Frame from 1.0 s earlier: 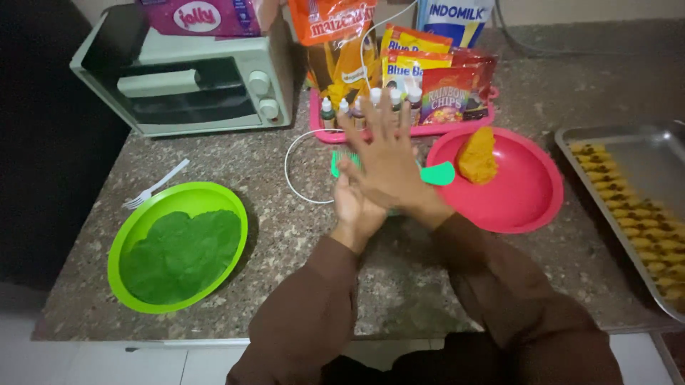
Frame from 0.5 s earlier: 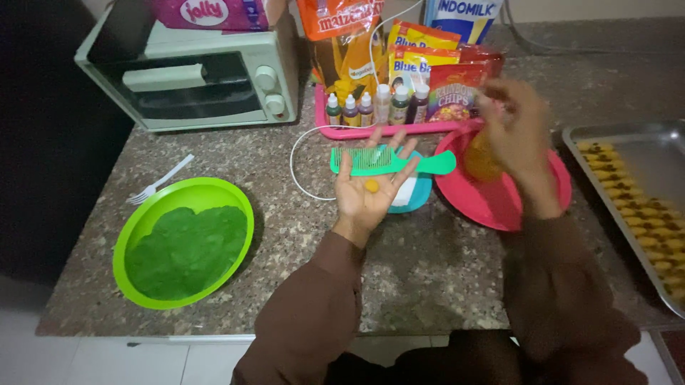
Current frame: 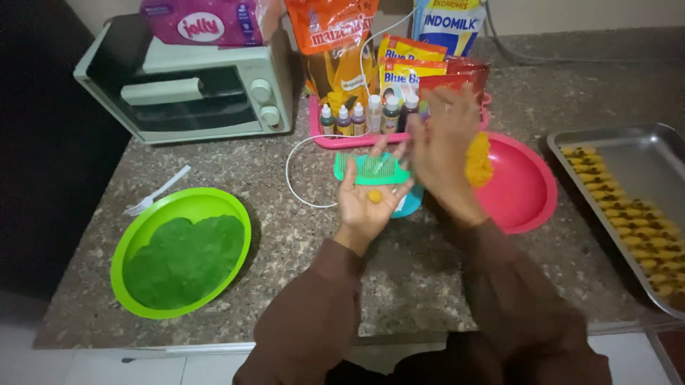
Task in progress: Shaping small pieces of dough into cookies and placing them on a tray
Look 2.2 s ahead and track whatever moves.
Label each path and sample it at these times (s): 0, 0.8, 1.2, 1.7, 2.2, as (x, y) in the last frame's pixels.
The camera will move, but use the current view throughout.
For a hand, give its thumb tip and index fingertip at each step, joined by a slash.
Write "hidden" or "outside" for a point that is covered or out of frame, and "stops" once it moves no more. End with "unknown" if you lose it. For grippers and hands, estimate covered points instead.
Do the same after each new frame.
green plastic comb: (393, 169) (393, 169) (393, 169) (393, 169) (415, 187)
left hand: (349, 156)/(383, 136) (329, 150)/(365, 134) (340, 153)/(381, 140) (345, 153)/(381, 139) (372, 159)/(412, 149)
right hand: (413, 118)/(422, 98) (344, 141)/(349, 120) (370, 125)/(380, 102) (350, 157)/(358, 129) (393, 133)/(396, 110)

